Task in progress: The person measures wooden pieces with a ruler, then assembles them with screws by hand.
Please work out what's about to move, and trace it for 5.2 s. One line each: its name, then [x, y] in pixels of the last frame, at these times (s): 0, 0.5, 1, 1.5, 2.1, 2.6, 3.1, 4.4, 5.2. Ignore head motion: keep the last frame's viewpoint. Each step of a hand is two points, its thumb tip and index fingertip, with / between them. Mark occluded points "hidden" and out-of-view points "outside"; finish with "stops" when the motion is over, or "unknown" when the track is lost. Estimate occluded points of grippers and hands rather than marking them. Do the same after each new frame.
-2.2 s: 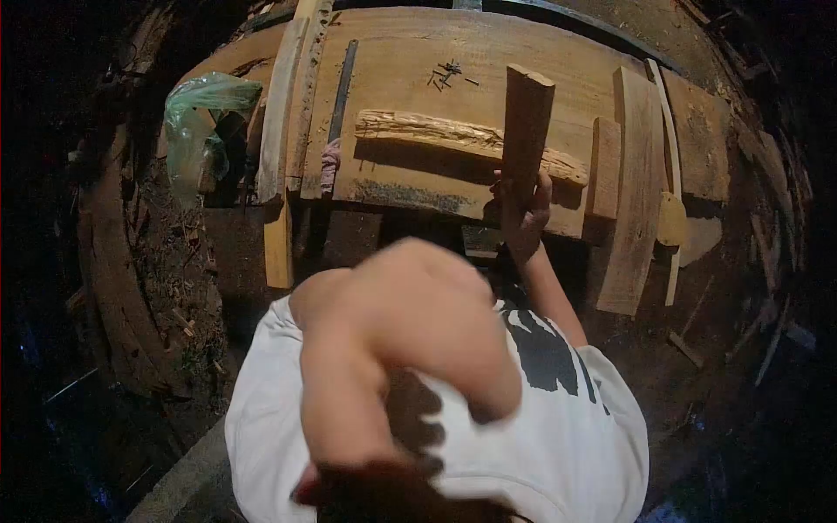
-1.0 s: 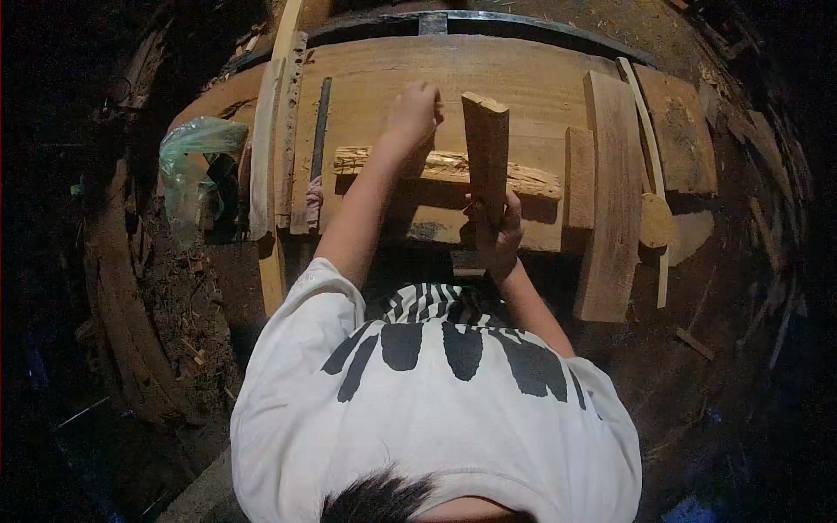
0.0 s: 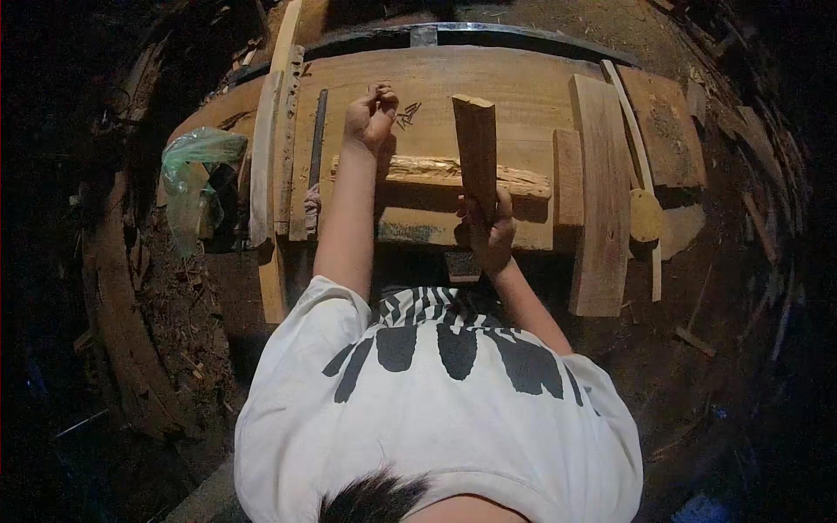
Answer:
short flat wooden slat: [476, 154] [476, 151] [476, 152] [474, 153] [472, 151] [453, 157] [373, 166] [367, 179] [358, 161]
few small dark nails: [379, 94] [359, 105] [341, 182] [346, 183] [341, 172] hidden hidden hidden hidden
left hand: [370, 85]/[372, 84] [346, 103]/[347, 101] [343, 175]/[350, 170] [350, 179]/[354, 179] [348, 168]/[348, 166] [352, 166]/[349, 165] [348, 172]/[346, 167] [331, 178]/[348, 169] [358, 173]/[353, 169]
right hand: [470, 206]/[478, 189] [469, 201]/[477, 189] [465, 205]/[475, 188] [466, 203]/[478, 185] [464, 202]/[474, 186] [459, 210]/[471, 185] [406, 212]/[408, 181] [399, 230]/[405, 200] [386, 212]/[393, 190]

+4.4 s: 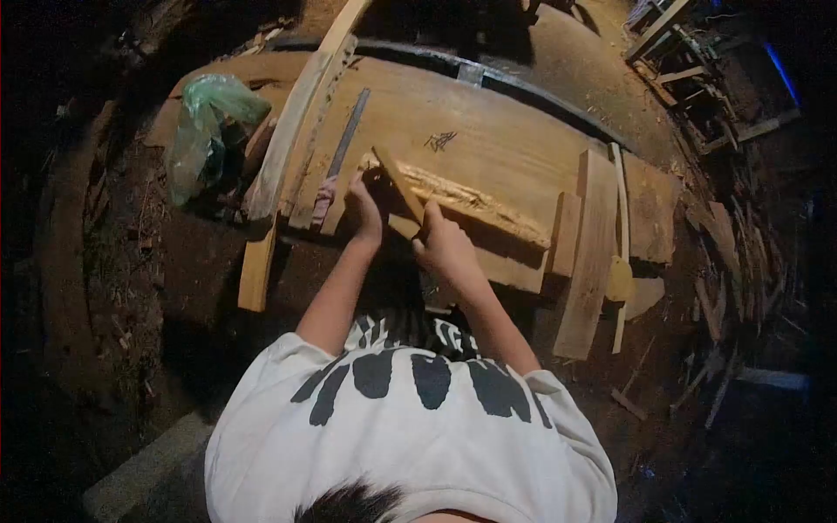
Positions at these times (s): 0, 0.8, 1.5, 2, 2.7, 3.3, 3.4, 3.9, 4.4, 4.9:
short flat wooden slat: [400, 186] [402, 166] [401, 176] [405, 171] [401, 178] [398, 179] [397, 181] [399, 170] [398, 178] [424, 175]
left hand: [359, 174]/[374, 171] [388, 178]/[385, 173] [385, 177]/[383, 177] [385, 179]/[387, 174] [387, 180]/[385, 176] [381, 184]/[382, 177] [373, 182]/[382, 178] [388, 177]/[385, 177] [376, 179]/[381, 177] [388, 212]/[393, 194]
right hand: [417, 243]/[430, 216] [413, 222]/[426, 203] [414, 225]/[426, 203] [416, 225]/[429, 197] [415, 227]/[426, 205] [412, 234]/[424, 209] [413, 239]/[424, 210] [410, 226]/[424, 206] [411, 227]/[423, 207] [429, 225]/[439, 199]

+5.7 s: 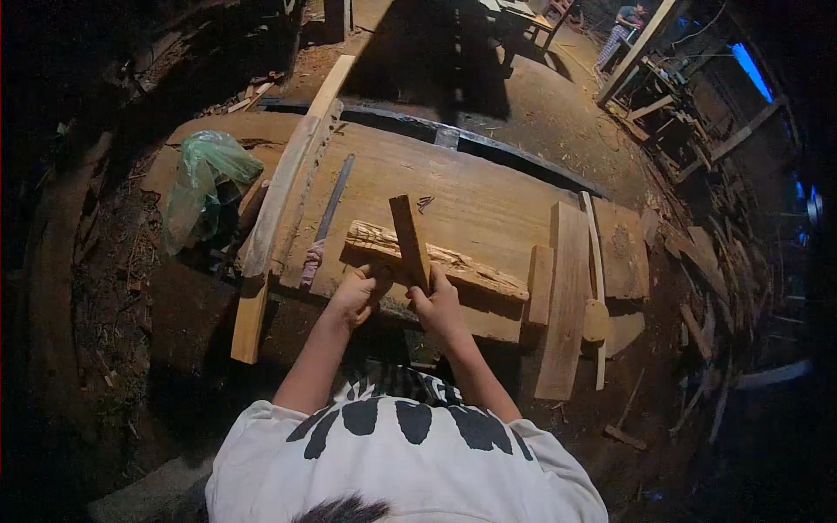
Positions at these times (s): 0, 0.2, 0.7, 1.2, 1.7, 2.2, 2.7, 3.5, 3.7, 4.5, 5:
short flat wooden slat: [409, 241] [413, 245] [430, 248] [449, 248] stops
left hand: [383, 270]/[385, 266] [381, 266]/[385, 262] [360, 253]/[359, 248] [374, 237]/[377, 228] [377, 239]/[383, 230] [375, 251]/[394, 235] [382, 244]/[392, 235] [378, 250]/[394, 235] [383, 243]/[394, 233] [376, 252]/[392, 235] [398, 240]/[394, 228]
right hand: [416, 285]/[420, 267] [419, 288]/[422, 268] [425, 284]/[430, 269] [434, 283]/[439, 272] [434, 287]/[440, 271] [434, 291]/[440, 272] [434, 291]/[440, 275] [434, 288]/[439, 274] stops

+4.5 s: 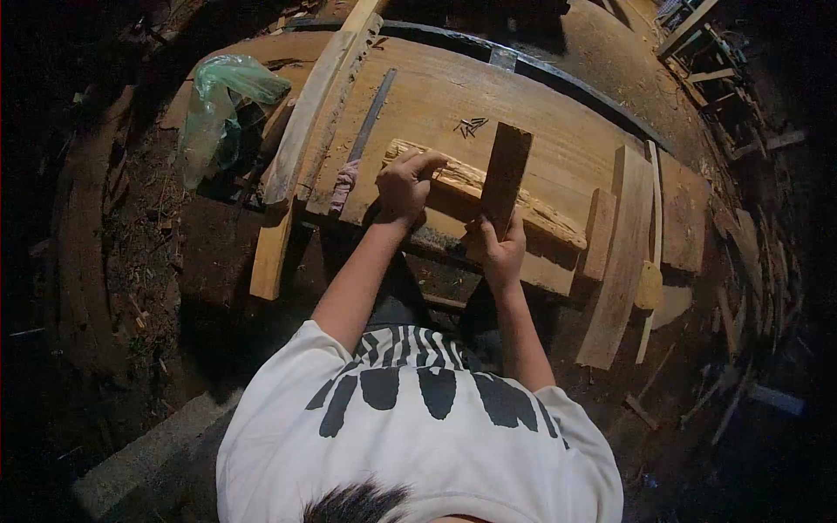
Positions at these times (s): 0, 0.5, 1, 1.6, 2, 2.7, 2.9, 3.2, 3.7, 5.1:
short flat wooden slat: [505, 179] [503, 178] [503, 178] [506, 180] [505, 179] [466, 166] [459, 166] [455, 166] [489, 169] [525, 180]
left hand: [419, 176]/[438, 157] [445, 164]/[440, 150] [439, 164]/[436, 155] [428, 168]/[435, 159] [434, 169]/[440, 158] [441, 169]/[429, 164] [448, 168]/[438, 164] [442, 168]/[439, 163] [429, 177]/[409, 165] [426, 182]/[422, 174]
right hand: [485, 220]/[491, 207] [483, 215]/[489, 204] [485, 213]/[493, 202] [484, 216]/[491, 204] [483, 216]/[491, 204] [471, 220]/[485, 200] [468, 223]/[481, 204] [465, 216]/[478, 192] [481, 226]/[490, 197] [489, 215]/[498, 204]

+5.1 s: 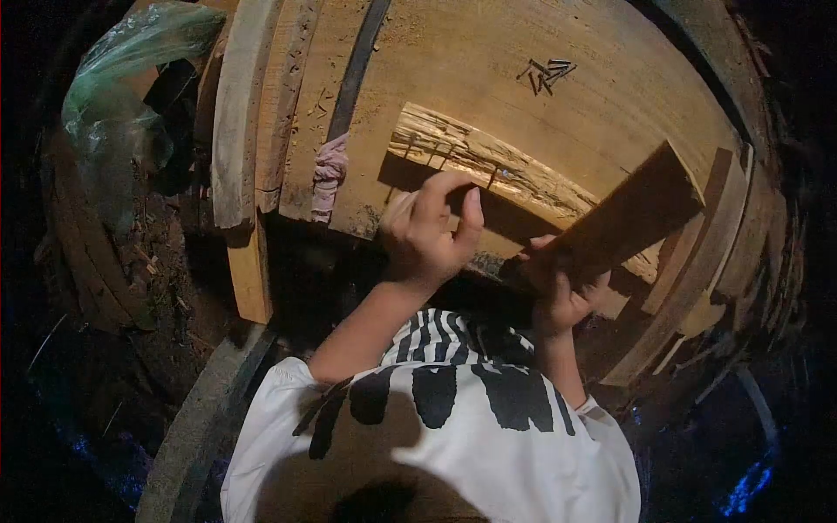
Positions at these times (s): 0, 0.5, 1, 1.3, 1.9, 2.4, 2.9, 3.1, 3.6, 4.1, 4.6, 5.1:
short flat wooden slat: [625, 218] [545, 206] [527, 194] [548, 199] [533, 198] [551, 201] [555, 206] [560, 205] [566, 204] [572, 207] [560, 206] [522, 202]
left hand: [467, 192]/[461, 174] [407, 195]/[401, 161] [420, 180]/[410, 147] [452, 189]/[451, 174] [465, 180]/[462, 170] [471, 186]/[464, 170] [479, 159]/[470, 150] [476, 154]/[469, 145] [452, 164]/[439, 159] [445, 163]/[441, 157] [465, 157]/[451, 147] [470, 179]/[460, 168]
right hand: [559, 261]/[575, 240] [520, 292]/[542, 255] [519, 280]/[544, 246] [528, 277]/[556, 246] [522, 276]/[548, 244] [532, 274]/[559, 239] [533, 273]/[563, 238] [538, 273]/[566, 241] [540, 269]/[566, 237] [543, 268]/[568, 238] [542, 274]/[568, 240] [513, 282]/[549, 251]

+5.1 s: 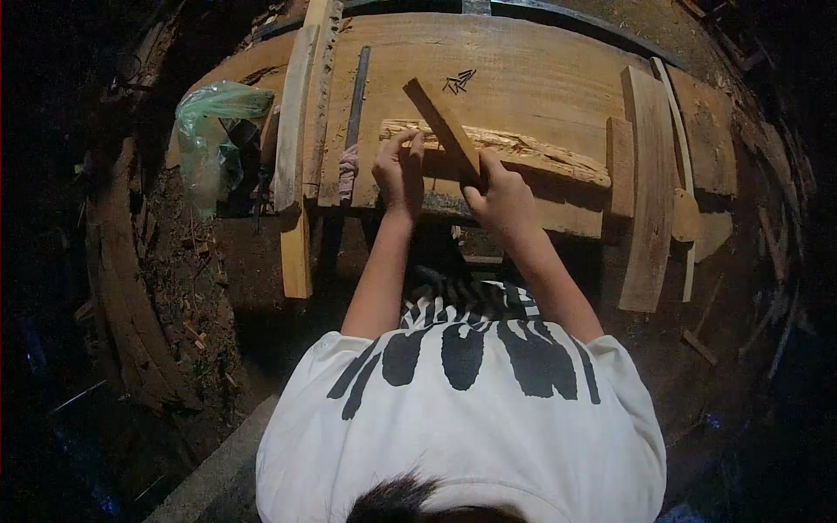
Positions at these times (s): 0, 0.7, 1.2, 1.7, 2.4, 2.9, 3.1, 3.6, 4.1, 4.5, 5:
short flat wooden slat: [443, 131] [429, 137] [432, 140] [432, 145] [499, 117] [496, 114] [497, 114] [496, 115] [496, 113] [504, 119] [518, 124]
left hand: [418, 136]/[416, 138] [413, 139]/[418, 138] [417, 140]/[415, 136] [423, 143]/[417, 135] [421, 130]/[418, 128] [420, 134]/[419, 130] [414, 135]/[416, 131] [418, 132]/[414, 134] [421, 129]/[416, 133] [416, 164]/[403, 145] [408, 176]/[400, 155]
right hand: [465, 188]/[478, 158] [456, 197]/[468, 167] [458, 206]/[465, 169] [457, 202]/[465, 167] [500, 159]/[515, 137] [497, 151]/[512, 131] [498, 152]/[512, 129] [498, 152]/[514, 128] [496, 151]/[513, 128] [505, 159]/[513, 139] [518, 171]/[529, 143]

